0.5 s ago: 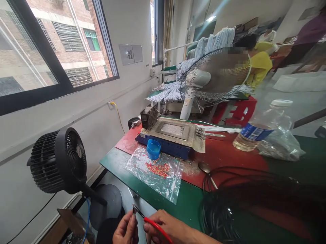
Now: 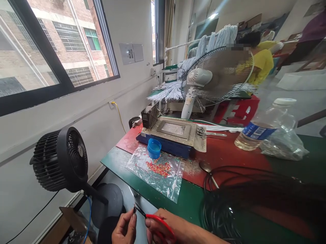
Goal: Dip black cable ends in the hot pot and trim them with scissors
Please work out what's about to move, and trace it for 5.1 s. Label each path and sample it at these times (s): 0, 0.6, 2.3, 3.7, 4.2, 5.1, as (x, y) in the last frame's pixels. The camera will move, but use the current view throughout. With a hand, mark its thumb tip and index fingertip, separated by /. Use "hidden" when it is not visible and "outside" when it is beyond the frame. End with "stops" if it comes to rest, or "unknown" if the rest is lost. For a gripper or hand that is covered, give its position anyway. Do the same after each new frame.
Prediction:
red-handled scissors: (150, 217) (152, 218) (154, 210) (153, 223) (152, 222) (152, 225)
black cable: (135, 216) (138, 242) (146, 231) (142, 235) (141, 242) (139, 235)
right hand: (145, 219)/outside (146, 218)/outside (146, 213)/(154, 232) (150, 235)/outside (151, 237)/outside (149, 237)/outside

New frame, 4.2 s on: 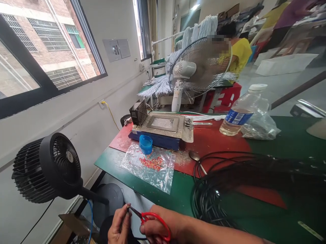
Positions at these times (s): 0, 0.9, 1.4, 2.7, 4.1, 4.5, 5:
red-handled scissors: (146, 218) (146, 220) (145, 223) (143, 222) (144, 228) (146, 225) (145, 226)
right hand: (145, 232)/(152, 243) (143, 233)/outside (147, 234)/(158, 239) (138, 224)/outside (144, 237)/outside (139, 228)/outside (137, 225)/outside

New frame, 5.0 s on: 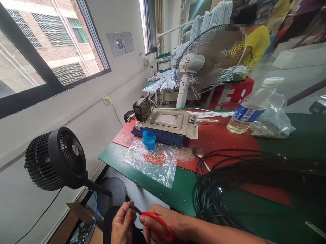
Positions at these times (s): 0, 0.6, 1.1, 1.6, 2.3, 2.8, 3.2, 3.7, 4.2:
black cable: (138, 229) (138, 229) (134, 226) (129, 215) (133, 213) (133, 213) (132, 211) (134, 216) hidden
left hand: (132, 208)/(130, 202) (131, 207)/(131, 201) (132, 205)/(131, 200) (125, 201)/(130, 201) (129, 202)/(134, 201) (130, 203)/(134, 202) (132, 205)/(132, 202) (134, 205)/(138, 201) unknown
right hand: (139, 214)/outside (142, 204)/(150, 241) (140, 220)/(151, 240) (141, 226)/(154, 237) (139, 220)/(152, 242) (138, 215)/(149, 240) (139, 205)/(147, 240) (139, 219)/(152, 230) (139, 224)/(149, 238)

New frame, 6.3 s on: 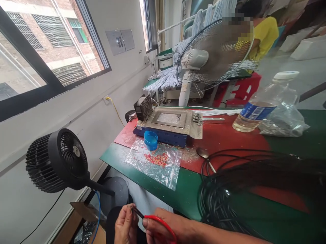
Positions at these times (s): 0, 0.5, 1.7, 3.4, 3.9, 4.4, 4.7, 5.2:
black cable: (133, 213) (133, 215) (135, 214) hidden hidden hidden hidden (140, 217)
right hand: (142, 219)/outside (142, 221)/outside (143, 225)/outside (145, 222)/(158, 233) (147, 224)/(162, 230) (149, 218)/(157, 228) (149, 211)/(156, 227) (140, 218)/(153, 236)

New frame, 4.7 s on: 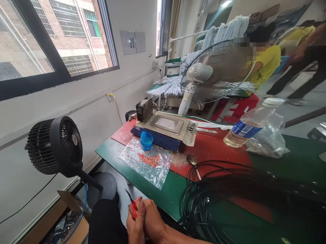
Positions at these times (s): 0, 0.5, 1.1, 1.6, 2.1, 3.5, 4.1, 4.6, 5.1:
red-handled scissors: (134, 206) (136, 206) (135, 211) (134, 215) (137, 209) (142, 192) (141, 194) (141, 195) (142, 202)
black cable: hidden (126, 206) (123, 220) (125, 221) (127, 219) (131, 229) (131, 225) (130, 223) (127, 223)
left hand: (139, 200)/(140, 199) (120, 202)/(120, 199) (123, 202)/(125, 200) (125, 203)/(126, 201) (126, 203)/(126, 199) (130, 207)/(126, 200) (129, 204)/(126, 194) (130, 205)/(127, 198) (125, 206)/(122, 196)
right hand: (135, 203)/(139, 218) (126, 206)/(135, 224) (130, 204)/(130, 232) (125, 217)/(138, 223) (130, 202)/(137, 232) (132, 195)/(134, 202) (131, 200)/(133, 209) (131, 200)/(132, 208) (132, 203)/(134, 204)

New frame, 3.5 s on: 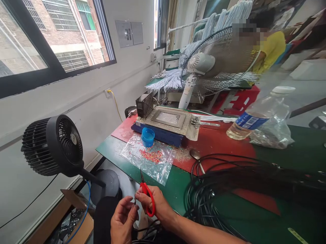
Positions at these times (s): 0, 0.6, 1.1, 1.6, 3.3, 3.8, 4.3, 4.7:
red-handled scissors: (145, 190) (145, 191) (145, 192) (147, 200) hidden (171, 160) (159, 167) (152, 179)
black cable: (137, 227) (136, 223) (134, 221) (132, 222) (131, 201) (157, 156) (141, 170) (134, 185)
left hand: (134, 205)/(129, 198) (133, 203)/(129, 192) (133, 203)/(130, 196) (129, 205)/(125, 194) (127, 189)/(122, 185) unknown
right hand: (136, 194)/(138, 200) (135, 199)/(138, 208) (135, 198)/(136, 206) (135, 201)/(138, 202) unknown

